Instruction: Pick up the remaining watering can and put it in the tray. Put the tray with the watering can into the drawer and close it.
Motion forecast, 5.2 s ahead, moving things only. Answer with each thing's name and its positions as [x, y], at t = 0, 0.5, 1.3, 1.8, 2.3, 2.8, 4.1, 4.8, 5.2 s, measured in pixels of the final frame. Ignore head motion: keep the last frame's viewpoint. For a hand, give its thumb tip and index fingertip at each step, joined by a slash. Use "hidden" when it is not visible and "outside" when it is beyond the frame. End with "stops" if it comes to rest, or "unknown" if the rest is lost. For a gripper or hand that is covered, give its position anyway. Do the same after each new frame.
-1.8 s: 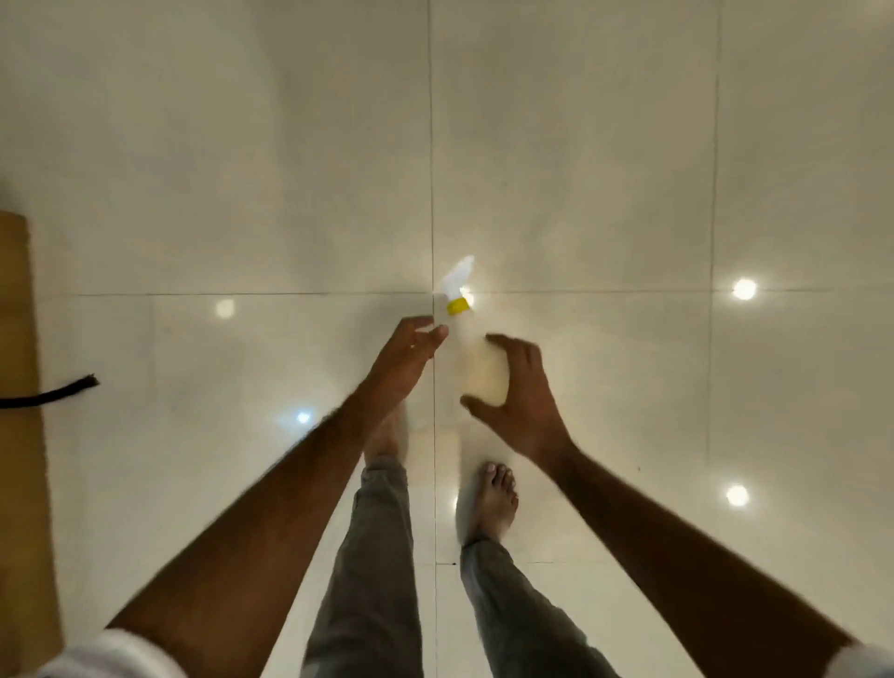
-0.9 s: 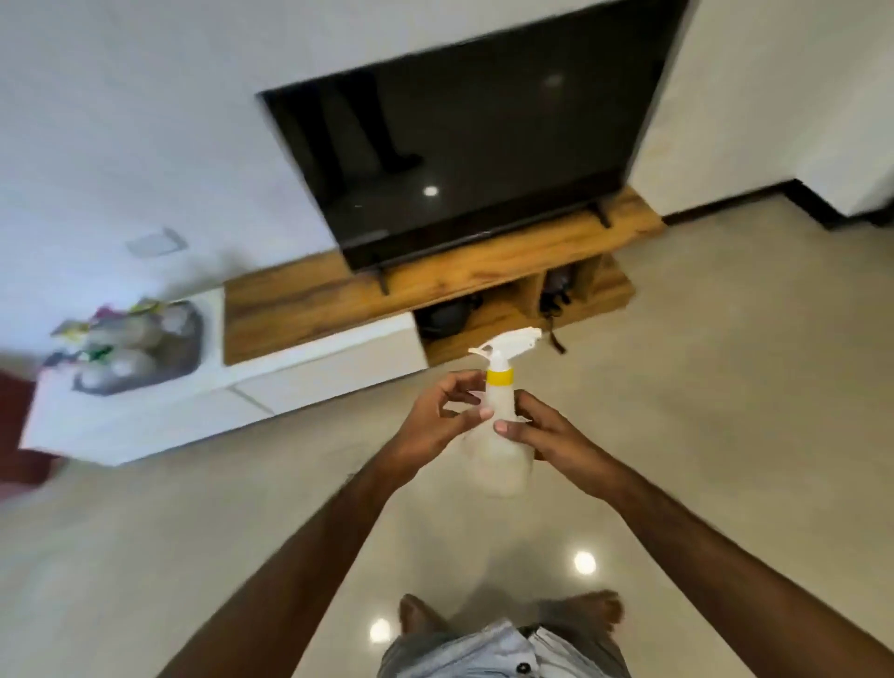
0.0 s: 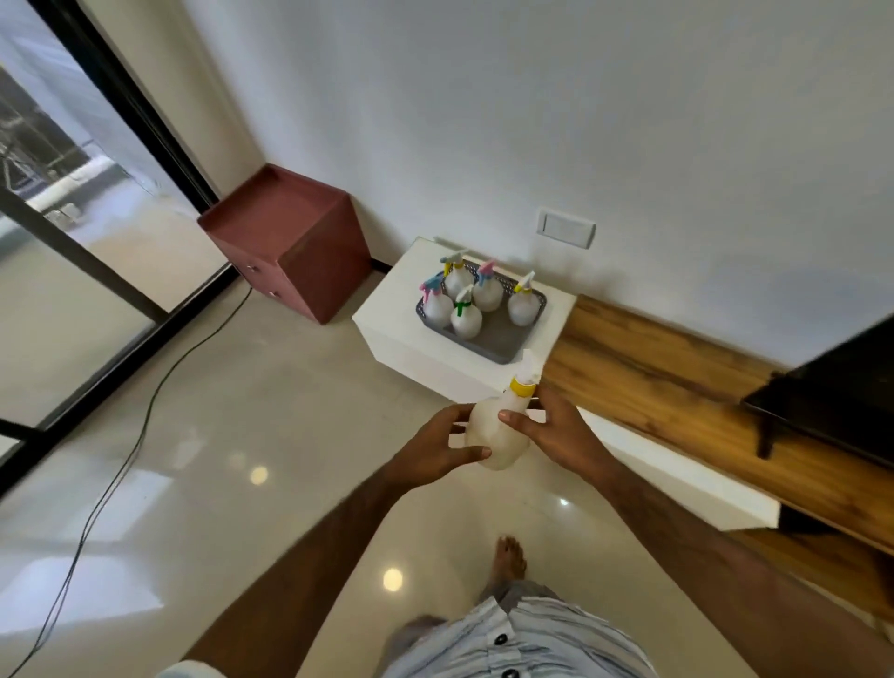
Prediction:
white spray bottle with yellow collar: [503, 419] [488, 327] [498, 334] stops
white drawer: [426, 380] hidden hidden hidden hidden [451, 393] [411, 403] [404, 425] [399, 412]
left hand: [491, 450]/[482, 410] [403, 299]/[409, 295] [419, 302]/[427, 293] [409, 307]/[414, 306] [415, 349]/[436, 356] [422, 365]/[442, 369] [411, 369]/[436, 370] [384, 363]/[406, 362] [404, 303]/[409, 309]
right hand: [499, 413]/[505, 385] [477, 318]/[490, 306] [489, 330]/[500, 320] [504, 341]/[518, 323] [412, 416]/[418, 421] [444, 401]/[438, 402] [391, 417]/[415, 425] [370, 454]/[398, 462] [407, 401]/[430, 415]

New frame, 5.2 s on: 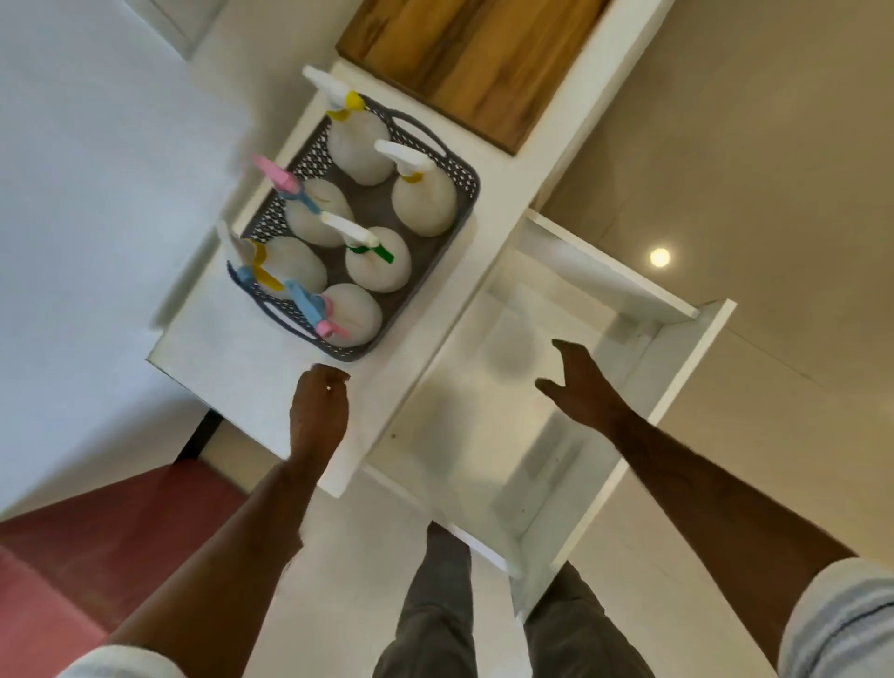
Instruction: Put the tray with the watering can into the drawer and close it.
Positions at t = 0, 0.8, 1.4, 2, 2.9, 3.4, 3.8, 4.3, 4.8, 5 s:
white spray bottle with yellow collar: [422, 193] [421, 197] [528, 279] [630, 343] [576, 354] [565, 357] [572, 357] stops
grey plastic tray of spray bottles: [355, 231] [357, 234] [454, 309] [545, 367] [522, 369] [517, 368] [517, 370] [547, 384] stops
white drawer: [531, 398] [531, 398] [531, 398] [531, 398] [531, 398] [531, 398] [531, 398] [531, 398] [543, 383] [533, 378]
left hand: [330, 384]/[343, 374] [263, 288]/[235, 258] [362, 365]/[338, 331] [457, 414]/[424, 383] [459, 411]/[434, 386] [458, 413]/[433, 388] [451, 426]/[425, 399] [591, 521]/[578, 488] [605, 510]/[597, 465] [586, 504]/[581, 459]
right hand: [538, 382]/[557, 342] [406, 265]/[418, 237] [520, 336]/[536, 317] [610, 401]/[627, 379] [569, 399]/[586, 382] [568, 401]/[579, 384] [566, 411]/[580, 396] [639, 468]/[670, 432] [623, 457]/[651, 423] [606, 448]/[633, 416]

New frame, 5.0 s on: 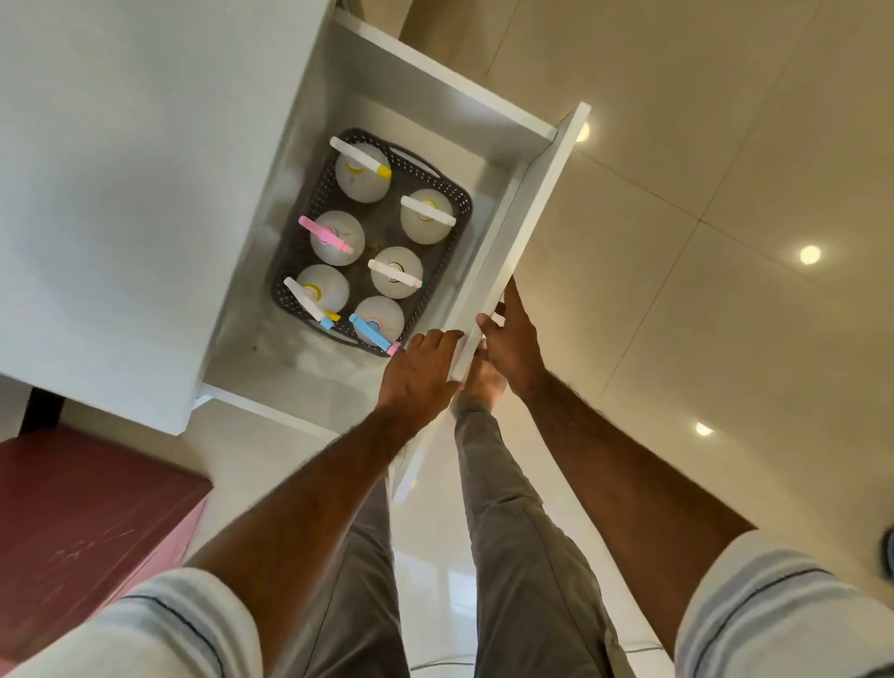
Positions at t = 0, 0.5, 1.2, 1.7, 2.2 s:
white drawer: [391, 252] [349, 231] [322, 193] [294, 165] [259, 187]
left hand: [468, 383]/[458, 336] [386, 352]/[356, 271] [301, 307]/[211, 229] [238, 293]/[218, 226] [235, 280]/[193, 214]
right hand: [480, 318]/[509, 278] [392, 286]/[425, 240] [322, 251]/[350, 202] [301, 254]/[307, 181] [288, 243]/[270, 173]

